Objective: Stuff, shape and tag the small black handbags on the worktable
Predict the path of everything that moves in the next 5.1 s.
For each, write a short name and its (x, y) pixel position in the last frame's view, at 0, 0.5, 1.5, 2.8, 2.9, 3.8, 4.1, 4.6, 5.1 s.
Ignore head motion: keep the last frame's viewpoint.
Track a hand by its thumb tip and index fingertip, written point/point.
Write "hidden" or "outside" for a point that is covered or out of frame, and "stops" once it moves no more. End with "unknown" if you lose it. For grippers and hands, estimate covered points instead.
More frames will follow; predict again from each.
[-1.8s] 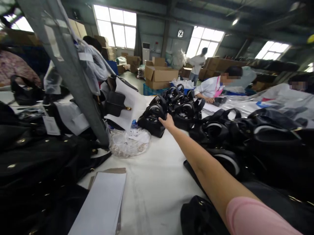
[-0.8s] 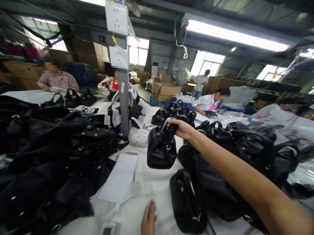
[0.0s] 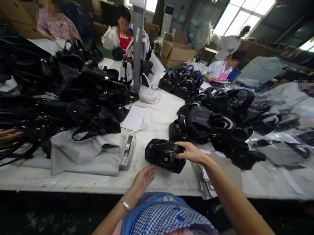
small black handbag: (165, 155) (165, 160) (171, 159) stops
white hang tag with string: hidden hidden (194, 156) hidden hidden hidden (157, 173) hidden hidden
left hand: (150, 166)/(152, 165) (168, 173)/(170, 166) (173, 176)/(178, 165) (137, 157)/(138, 158) (137, 156)/(138, 157) (147, 158)/(146, 159) (156, 170)/(157, 169) (155, 170)/(157, 166) (161, 170)/(161, 165)
right hand: (178, 157)/(176, 153) (179, 162)/(175, 158) (189, 162)/(191, 147) (162, 189)/(157, 187) (163, 189)/(158, 187) (157, 176)/(155, 163) (154, 177)/(152, 167) (171, 175)/(169, 174) (171, 171)/(169, 169)

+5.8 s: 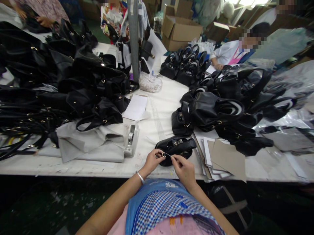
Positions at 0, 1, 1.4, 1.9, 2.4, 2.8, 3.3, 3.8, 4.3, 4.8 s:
white hang tag with string: hidden (175, 176) (174, 172) (171, 167) (169, 168) (170, 166) (168, 164) (166, 163) (165, 162) (167, 161)
left hand: (165, 158)/(164, 154) (157, 158)/(157, 158) (164, 155)/(163, 157) (170, 161)/(170, 161) (170, 162)/(170, 161) (170, 163)/(170, 164) (169, 163)/(168, 158) (168, 163)/(168, 158) (165, 163)/(165, 155) (163, 160)/(163, 156)
right hand: (173, 159)/(171, 158) (172, 166)/(167, 163) (172, 166)/(172, 163) (175, 163)/(173, 164) (173, 164)/(172, 162) (173, 164)/(171, 162) (171, 164)/(171, 161) (170, 164)/(170, 163) (171, 160)/(170, 160) (171, 166)/(170, 162)

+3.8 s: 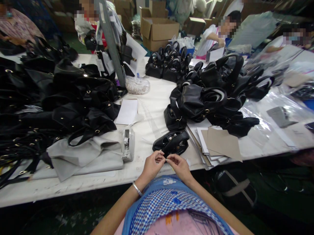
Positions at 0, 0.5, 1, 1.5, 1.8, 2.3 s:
white hang tag with string: (164, 160) (162, 159) (165, 158) (162, 159) (172, 162) (184, 142)
left hand: (165, 160)/(164, 154) (162, 159)/(161, 152) (162, 157)/(160, 154) (164, 160)/(161, 159) (169, 159)/(167, 158) (173, 141)/(174, 143)
right hand: (167, 160)/(167, 159) (167, 156)/(167, 156) (169, 161)/(168, 158) (167, 166)/(165, 160) (176, 165)/(174, 164) (185, 146)/(183, 145)

